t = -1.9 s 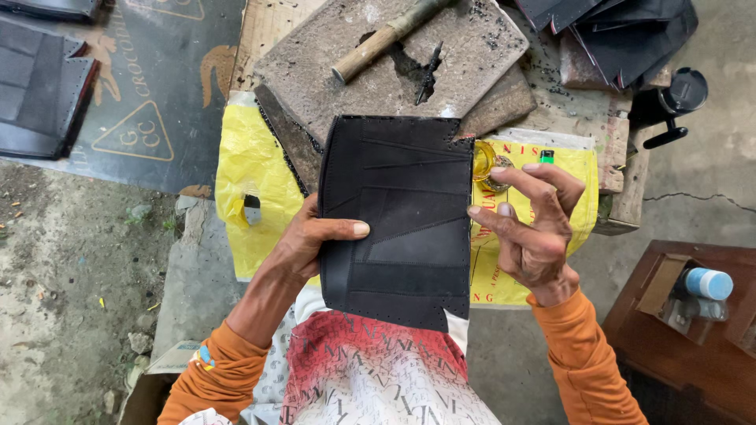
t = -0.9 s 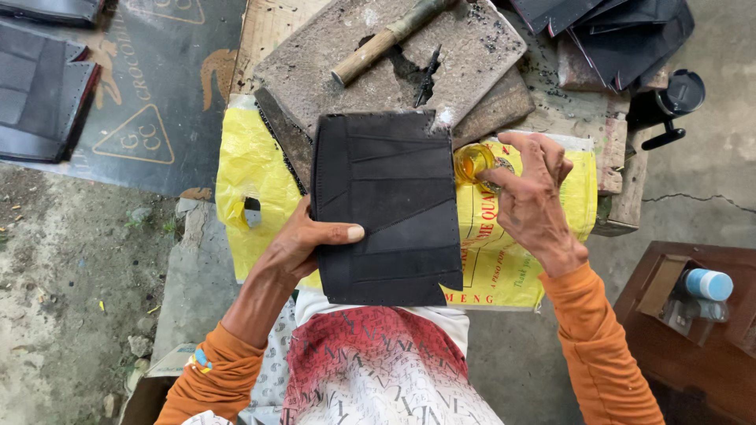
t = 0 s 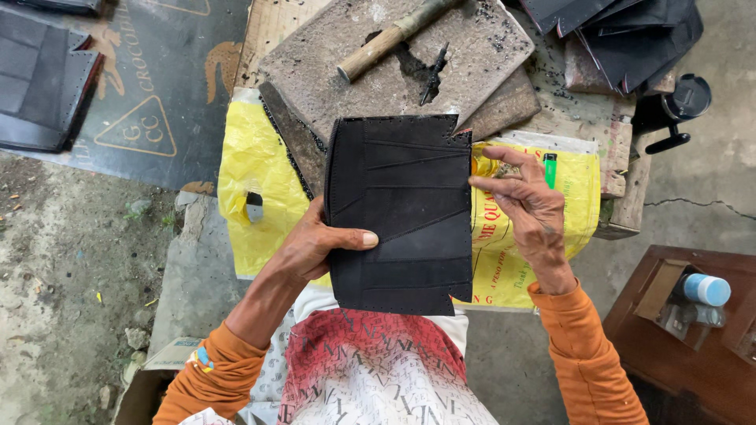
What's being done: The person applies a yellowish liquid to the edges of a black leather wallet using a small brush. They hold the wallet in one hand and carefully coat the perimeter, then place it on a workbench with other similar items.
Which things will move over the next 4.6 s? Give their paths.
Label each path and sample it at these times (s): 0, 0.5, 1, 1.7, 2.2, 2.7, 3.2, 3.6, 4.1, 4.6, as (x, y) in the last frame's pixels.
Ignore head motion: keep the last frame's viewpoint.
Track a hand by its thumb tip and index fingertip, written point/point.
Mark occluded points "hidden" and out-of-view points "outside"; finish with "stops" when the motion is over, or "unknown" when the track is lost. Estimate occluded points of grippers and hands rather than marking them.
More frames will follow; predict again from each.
black leather wallet panel: (399, 215) (398, 215) (398, 216) (396, 208) (396, 210) (395, 208) (380, 201) (396, 211) (397, 205) (393, 199)
left hand: (369, 239)/(362, 196) (368, 236)/(357, 197) (369, 239)/(361, 194) (364, 231)/(355, 190) (365, 231)/(354, 191) (365, 230)/(355, 188) (342, 226)/(359, 203) (370, 244)/(369, 203) (368, 240)/(361, 196) (364, 236)/(354, 192)
right hand: (493, 196)/(475, 180) (496, 202)/(473, 193) (495, 192)/(474, 177) (497, 201)/(480, 180) (494, 203)/(470, 185) (498, 200)/(466, 203) (514, 177)/(491, 179) (518, 180)/(494, 182) (492, 197)/(474, 191) (492, 204)/(472, 196)

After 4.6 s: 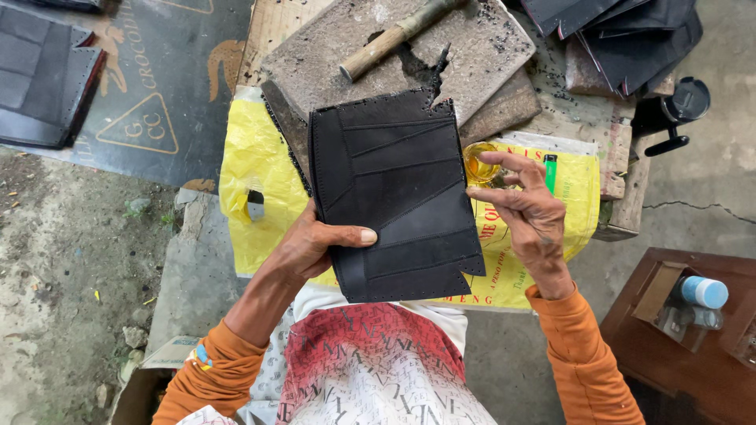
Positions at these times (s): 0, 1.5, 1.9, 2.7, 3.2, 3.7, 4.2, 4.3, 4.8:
black leather wallet panel: (393, 197) (372, 172) (368, 171) (366, 165) (372, 166) (360, 152) (379, 196) (370, 210) (357, 251)
left hand: (365, 234)/(355, 190) (351, 212)/(353, 167) (348, 209)/(350, 166) (350, 203)/(350, 165) (355, 201)/(362, 182) (377, 208)/(337, 168) (333, 408)/(373, 359) outside/(305, 328) (349, 234)/(361, 192)
right hand: (493, 203)/(472, 195) (509, 207)/(469, 215) (512, 215)/(471, 221) (491, 219)/(474, 198) (501, 206)/(483, 187) (448, 209)/(484, 145) (492, 215)/(604, 74) (469, 224)/(572, 64) (446, 232)/(488, 106)

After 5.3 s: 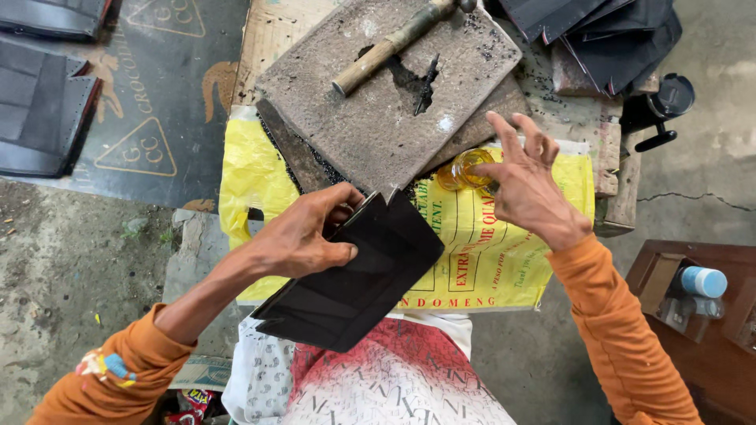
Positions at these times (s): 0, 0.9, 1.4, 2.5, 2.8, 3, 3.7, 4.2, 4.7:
black leather wallet panel: (354, 272) (360, 261) (360, 260) (358, 260) (359, 259) (361, 260) (370, 249) stops
left hand: (350, 252)/(365, 219) (375, 232)/(386, 191) (381, 233)/(393, 195) (382, 229)/(394, 191) (379, 228)/(394, 192) (382, 225)/(396, 187) (374, 225)/(388, 188) (385, 224)/(400, 184) (386, 224)/(402, 184)
right hand: (505, 193)/(476, 174) (515, 182)/(494, 194) (459, 192)/(434, 176) (446, 220)/(425, 175) (446, 220)/(422, 182) (440, 227)/(424, 181) (513, 188)/(482, 186) (457, 206)/(433, 176) (449, 204)/(428, 172)

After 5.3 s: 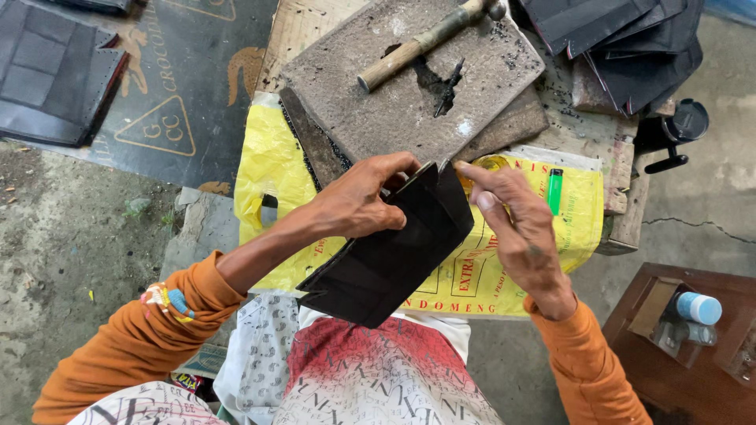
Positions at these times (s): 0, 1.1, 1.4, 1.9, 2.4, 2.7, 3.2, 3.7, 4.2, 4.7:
left hand: (400, 219)/(417, 183) (401, 221)/(424, 185) (400, 214)/(420, 178) (400, 214)/(421, 180) (404, 217)/(424, 182) (405, 216)/(424, 183) (403, 220)/(425, 185) (405, 227)/(428, 195) stops
right hand: (483, 198)/(464, 169) (506, 180)/(469, 164) (460, 234)/(442, 178) (473, 237)/(449, 183) (463, 250)/(447, 182) (465, 253)/(447, 184) (472, 247)/(450, 181) (505, 203)/(454, 193) (492, 214)/(456, 205) (507, 197)/(457, 196)

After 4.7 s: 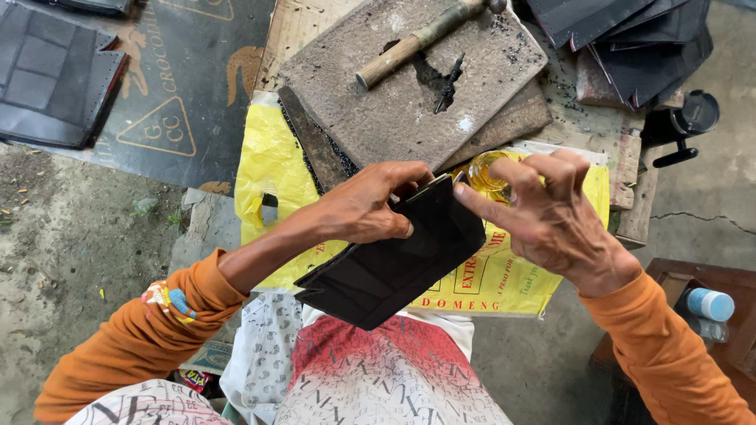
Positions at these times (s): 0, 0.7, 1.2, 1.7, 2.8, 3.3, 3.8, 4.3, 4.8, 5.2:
black leather wallet panel: (393, 251) (391, 245) (395, 241) (397, 246) (392, 250) (393, 245) (391, 240) (391, 234) (395, 241) (400, 239)
left hand: (406, 229)/(428, 195) (404, 223)/(424, 190) (404, 217)/(422, 183) (406, 224)/(425, 191) (405, 228)/(428, 193) (406, 222)/(428, 188) (405, 217)/(425, 180) (408, 212)/(427, 178) (404, 221)/(425, 188) (407, 226)/(426, 192)
right hand: (509, 194)/(457, 194) (484, 246)/(465, 173) (491, 232)/(476, 211) (534, 186)/(505, 183) (488, 195)/(458, 193) (505, 189)/(462, 175) (488, 225)/(465, 174) (469, 252)/(452, 178) (506, 216)/(498, 172) (457, 234)/(506, 128)

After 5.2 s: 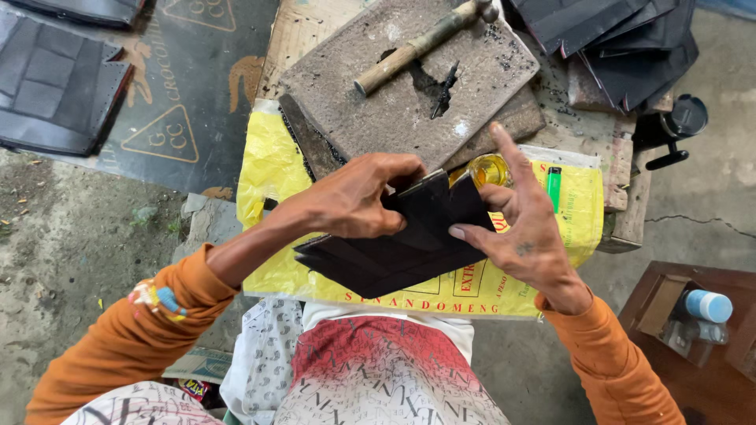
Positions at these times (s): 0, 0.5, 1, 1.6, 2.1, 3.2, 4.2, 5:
black leather wallet panel: (399, 236) (437, 150) (359, 167) (353, 191) (361, 190) stops
left hand: (405, 223)/(423, 191) (342, 292)/(359, 209) (378, 221)/(363, 184) (365, 238)/(348, 205) (374, 236)/(363, 207) (380, 239)/(367, 205) stops
right hand: (454, 231)/(499, 127) (544, 187)/(588, 108) (518, 173)/(550, 123) (534, 185)/(505, 176) (519, 178)/(499, 172) (502, 188)/(481, 163) (505, 185)/(487, 162) (510, 185)/(497, 174)

